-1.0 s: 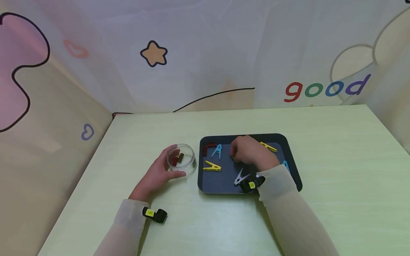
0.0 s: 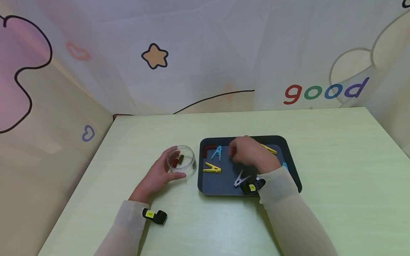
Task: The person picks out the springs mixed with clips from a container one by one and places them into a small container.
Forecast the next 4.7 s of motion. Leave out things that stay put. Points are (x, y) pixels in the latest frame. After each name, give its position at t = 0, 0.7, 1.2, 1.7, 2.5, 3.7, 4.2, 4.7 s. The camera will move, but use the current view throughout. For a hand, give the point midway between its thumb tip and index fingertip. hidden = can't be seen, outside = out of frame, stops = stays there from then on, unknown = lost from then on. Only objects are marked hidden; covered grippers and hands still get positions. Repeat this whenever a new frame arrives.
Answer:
right hand: (232, 157) (230, 157) (225, 157) (219, 157) (214, 156) (204, 156) (200, 157) (196, 158)

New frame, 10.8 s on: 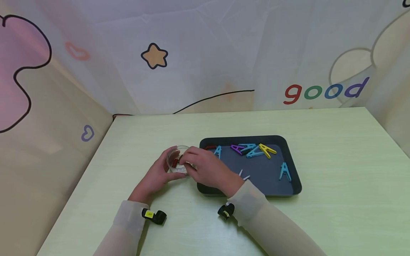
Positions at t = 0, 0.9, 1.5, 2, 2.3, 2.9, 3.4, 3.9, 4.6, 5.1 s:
right hand: (186, 164) (191, 158) (195, 155) (197, 155) (198, 153) (202, 150) (205, 149) (210, 146) (215, 140) (218, 139)

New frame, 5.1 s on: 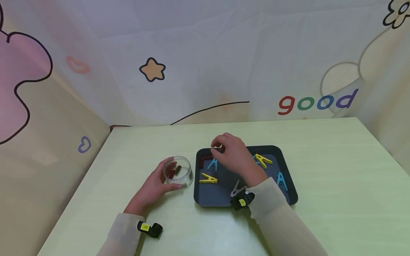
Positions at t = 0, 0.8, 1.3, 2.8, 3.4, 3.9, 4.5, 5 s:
right hand: (214, 148) (218, 151) (223, 152) (232, 155) (236, 156) (238, 158) (239, 162) (237, 166)

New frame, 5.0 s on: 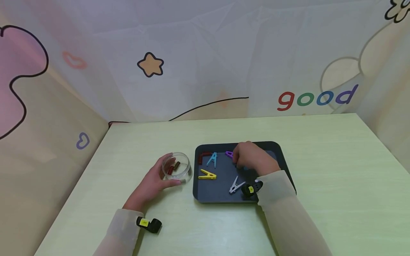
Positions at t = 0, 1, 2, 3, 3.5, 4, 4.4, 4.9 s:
black spring: hidden hidden hidden (223, 154) (220, 153) (219, 153) (217, 153) (213, 153)
right hand: (236, 162) (234, 162) (230, 159) (221, 156) (218, 155) (216, 154) (215, 154) (211, 156)

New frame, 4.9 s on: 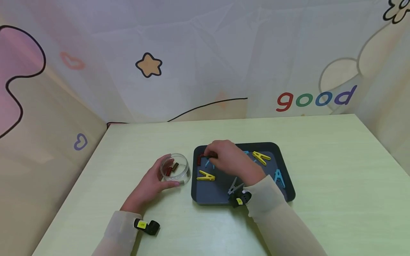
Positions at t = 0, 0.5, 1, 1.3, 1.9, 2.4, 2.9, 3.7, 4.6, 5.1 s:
black spring: (211, 154) (208, 155) (205, 155) (202, 156) (197, 159) (192, 160) (188, 161) (181, 166) (179, 170) (177, 170)
right hand: (209, 157) (206, 156) (203, 156) (201, 157) (196, 159) (192, 160) (189, 160) (184, 165) (181, 168) (181, 168)

